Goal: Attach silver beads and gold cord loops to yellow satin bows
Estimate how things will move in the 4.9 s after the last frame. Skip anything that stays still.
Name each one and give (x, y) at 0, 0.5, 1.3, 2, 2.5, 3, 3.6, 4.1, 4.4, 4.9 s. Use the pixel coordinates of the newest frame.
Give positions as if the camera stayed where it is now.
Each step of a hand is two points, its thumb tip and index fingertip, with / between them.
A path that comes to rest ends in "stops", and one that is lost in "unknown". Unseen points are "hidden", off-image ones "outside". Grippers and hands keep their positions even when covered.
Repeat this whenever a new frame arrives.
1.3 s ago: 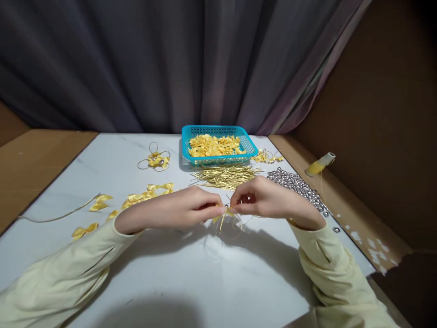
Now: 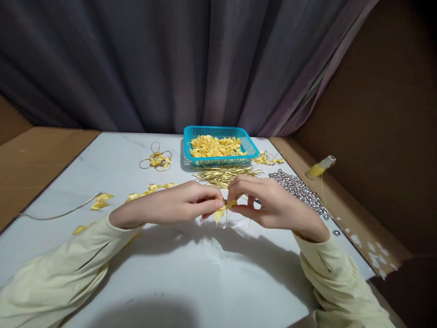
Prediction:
yellow satin bow with silver bead and gold loop: (225, 208) (224, 207) (223, 201) (223, 207) (221, 211) (223, 222) (223, 228) (226, 209) (228, 207) (228, 214)
sewing needle with yellow thread: (227, 214) hidden hidden hidden (306, 129) (317, 89) (296, 72) (254, 191) (238, 206) (231, 215)
left hand: (224, 206)/(210, 221) (225, 205)/(212, 218) (229, 206)/(213, 218) (221, 209)/(212, 224) (216, 214)/(211, 229) (214, 223)/(210, 237) (215, 228)/(208, 240) (224, 212)/(211, 223) (227, 211)/(213, 223) (226, 217)/(215, 229)
right hand: (235, 208)/(232, 209) (234, 207)/(232, 210) (233, 201)/(234, 208) (233, 206)/(231, 208) (304, 166)/(312, 157) unknown

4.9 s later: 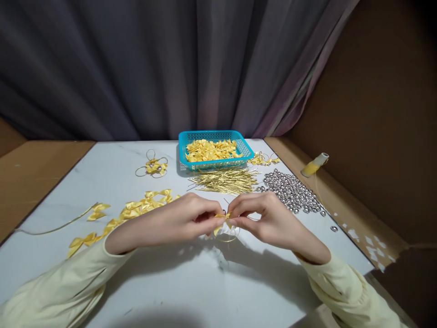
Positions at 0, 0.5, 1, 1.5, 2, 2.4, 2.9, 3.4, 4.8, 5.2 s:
yellow satin bow with silver bead and gold loop: (224, 219) (225, 215) (225, 220) (226, 226) (227, 224) (228, 226) (228, 223) (227, 223) (234, 229) (230, 226)
sewing needle with yellow thread: (227, 220) hidden hidden hidden hidden (265, 188) hidden hidden (245, 221) (244, 213)
left hand: (222, 221)/(212, 234) (226, 219)/(210, 232) (225, 228)/(212, 233) (224, 229)/(214, 243) (229, 226)/(220, 239) (224, 229)/(219, 241) (229, 227)/(219, 238) (227, 228)/(219, 238) (237, 234)/(226, 242) (234, 222)/(220, 234)
right hand: (233, 223)/(230, 231) (233, 219)/(231, 226) (235, 222)/(234, 231) (236, 228)/(235, 236) (236, 220)/(237, 227) (274, 185)/(272, 189) (258, 210)/(262, 218) (251, 230)/(245, 226) (251, 217)/(250, 227) (248, 208)/(251, 220)

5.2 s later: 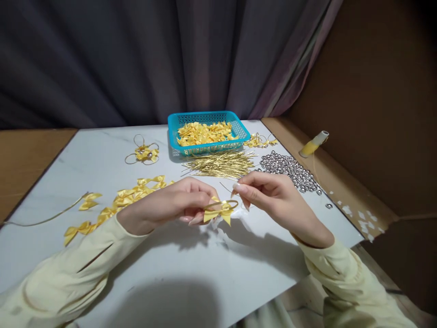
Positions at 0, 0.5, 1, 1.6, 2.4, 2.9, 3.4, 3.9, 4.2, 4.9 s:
yellow satin bow with silver bead and gold loop: (218, 210) (219, 214) (218, 198) (219, 194) (219, 201) (220, 205) (218, 210) (220, 209) (219, 206) (220, 202)
sewing needle with yellow thread: (231, 195) (232, 200) (289, 142) (230, 207) (234, 200) (234, 212) (233, 210) (232, 207) (241, 204) (279, 203)
right hand: (235, 190)/(239, 202) (237, 198)/(238, 215) (269, 158)/(256, 152) (234, 210)/(232, 227) (242, 202)/(244, 212) (247, 214)/(238, 221) (245, 220)/(238, 227) (245, 214)/(239, 219) (258, 211)/(249, 214) (286, 202)/(282, 202)

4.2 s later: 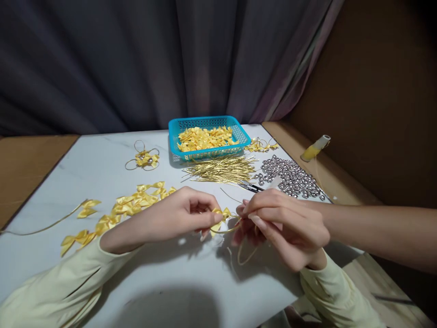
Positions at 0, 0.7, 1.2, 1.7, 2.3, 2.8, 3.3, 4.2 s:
sewing needle with yellow thread: (243, 216) (283, 215) (273, 212) (270, 217) (265, 223) (264, 223) (258, 228) (249, 223)
left hand: (225, 220)/(213, 232) (226, 213)/(216, 228) (225, 211)/(216, 225) (224, 213)/(214, 227) (224, 213)/(213, 227) (226, 213)/(215, 226) stops
right hand: (261, 224)/(252, 227) (290, 214)/(286, 214) (282, 220)/(280, 223) (277, 229)/(273, 229) (236, 202)/(238, 195) (275, 206)/(262, 204) (274, 246)/(263, 242) (261, 238)/(253, 230)

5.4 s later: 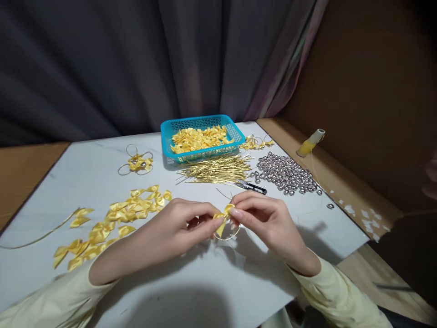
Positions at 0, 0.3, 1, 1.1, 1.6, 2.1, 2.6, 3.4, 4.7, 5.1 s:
yellow satin bow with silver bead and gold loop: (224, 217) (224, 215) (224, 208) (224, 208) (223, 206) stops
left hand: (221, 222)/(218, 235) (221, 219)/(216, 236) (219, 216)/(218, 232) (220, 215)/(217, 232) (221, 211)/(218, 229) (222, 212)/(219, 229) (222, 210)/(221, 224) (222, 214)/(222, 229) stops
right hand: (233, 215)/(231, 222) (236, 211)/(233, 217) (238, 233)/(250, 246) (237, 232)/(249, 245) (238, 232)/(247, 247) (234, 227)/(241, 244) (232, 224)/(230, 236) (238, 222)/(240, 237) stops

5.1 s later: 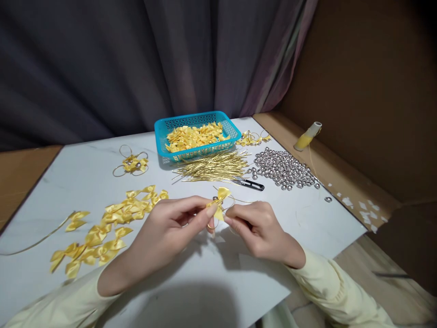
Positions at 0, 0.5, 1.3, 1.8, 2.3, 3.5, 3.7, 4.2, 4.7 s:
yellow satin bow with silver bead and gold loop: (218, 202) (219, 202) (218, 194) (210, 186) (212, 187) (216, 189) (215, 188) (213, 187) (220, 211)
sewing needle with yellow thread: (224, 214) (223, 214) (223, 206) (213, 197) (216, 200) (219, 203) (218, 201) (236, 186) (222, 201)
left hand: (216, 212)/(217, 228) (215, 213)/(217, 226) (216, 202)/(215, 217) (209, 189)/(209, 201) (211, 189)/(209, 205) (216, 190)/(210, 206) (215, 189)/(211, 204) (212, 190)/(209, 206) (222, 209)/(220, 225)
right hand: (230, 219)/(234, 236) (229, 220)/(231, 235) (229, 210)/(232, 225) (215, 198)/(223, 208) (219, 202)/(231, 213) (224, 203)/(232, 215) (223, 204)/(232, 215) (236, 188)/(239, 197) (226, 203)/(228, 212)

